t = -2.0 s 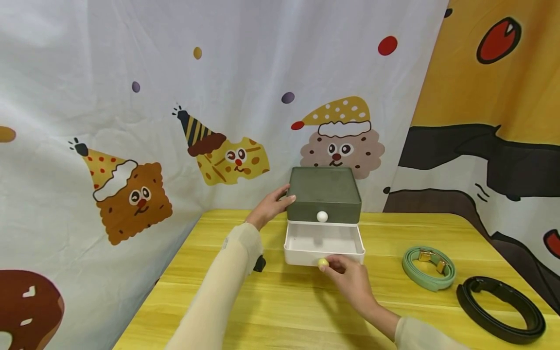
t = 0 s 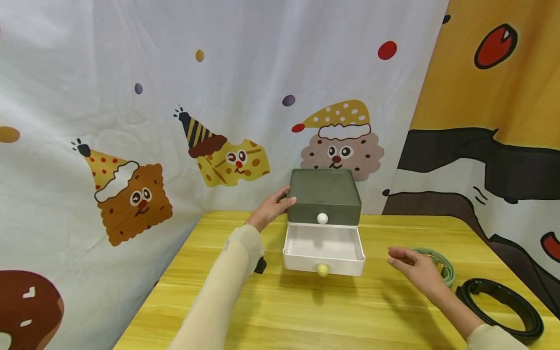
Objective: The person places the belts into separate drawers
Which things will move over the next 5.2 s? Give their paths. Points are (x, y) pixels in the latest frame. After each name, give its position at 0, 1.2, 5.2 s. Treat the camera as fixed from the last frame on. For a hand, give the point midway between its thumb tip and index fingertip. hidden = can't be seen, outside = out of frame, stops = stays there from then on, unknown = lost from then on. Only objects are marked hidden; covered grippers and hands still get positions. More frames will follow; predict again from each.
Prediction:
coiled black belt: (501, 309) (501, 309) (479, 280)
right hand: (391, 255) (468, 258) (514, 283)

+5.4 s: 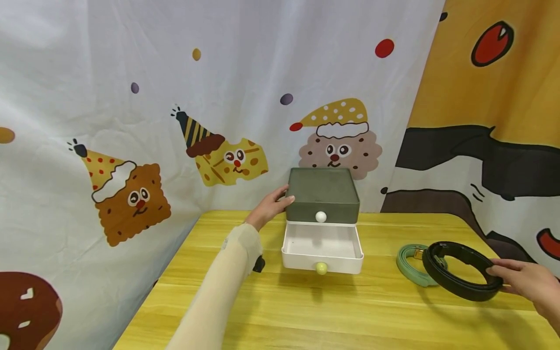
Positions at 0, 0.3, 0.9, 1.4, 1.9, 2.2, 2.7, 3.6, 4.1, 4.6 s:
coiled black belt: (463, 271) (443, 260) (413, 247) (394, 241) (373, 244) (358, 243) (342, 245) (327, 245) (323, 241) (318, 240)
right hand: (494, 270) (473, 254) (439, 238) (417, 232) (394, 232) (381, 232) (363, 234) (348, 236) (344, 237) (345, 229)

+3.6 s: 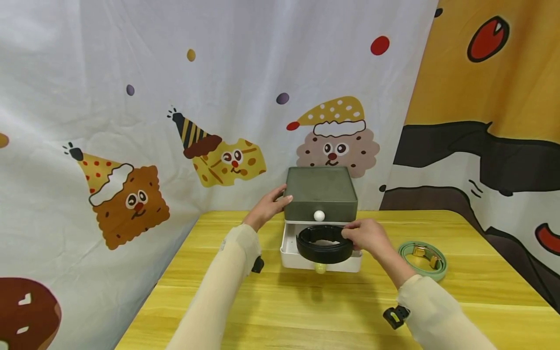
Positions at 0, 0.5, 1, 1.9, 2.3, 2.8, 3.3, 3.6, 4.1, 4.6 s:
right hand: (346, 235) (342, 236) (343, 228) (329, 230) (326, 239) (324, 252) (324, 267) (323, 269) (322, 270) (323, 262)

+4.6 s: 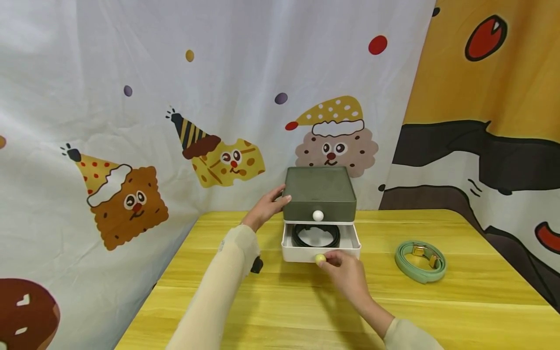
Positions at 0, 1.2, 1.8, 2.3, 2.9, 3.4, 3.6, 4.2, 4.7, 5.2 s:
white drawer with yellow knob: (320, 249) (319, 234) stops
right hand: (322, 262) (321, 242) (320, 238) (321, 236) (321, 236) (322, 243) (324, 247) (322, 252) stops

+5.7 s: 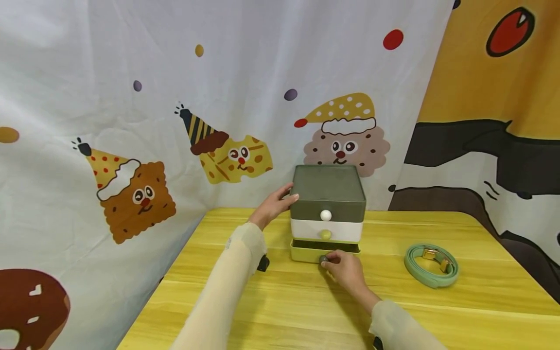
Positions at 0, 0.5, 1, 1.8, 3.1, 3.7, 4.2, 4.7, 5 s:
lime green drawer with dark knob: (325, 252) (325, 256) (325, 260) (326, 265) stops
right hand: (326, 263) (325, 273) (324, 281) (325, 290) (349, 285) (377, 273) (404, 264) (435, 265) (448, 265)

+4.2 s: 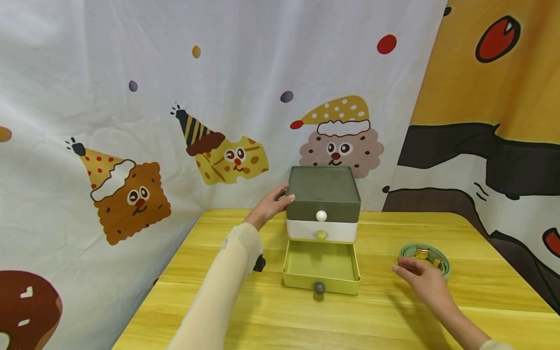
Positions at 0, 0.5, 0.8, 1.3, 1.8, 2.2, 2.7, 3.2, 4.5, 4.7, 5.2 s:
coiled mint green belt: (426, 260) (426, 260) (426, 260) (426, 260) (426, 260) (424, 264) (425, 265) (424, 262) (408, 254) (405, 254) (396, 254)
right hand: (398, 264) (428, 264) (440, 264) (448, 266) (442, 268) (439, 271) (437, 277) (436, 276) (421, 270) (417, 270) (408, 269)

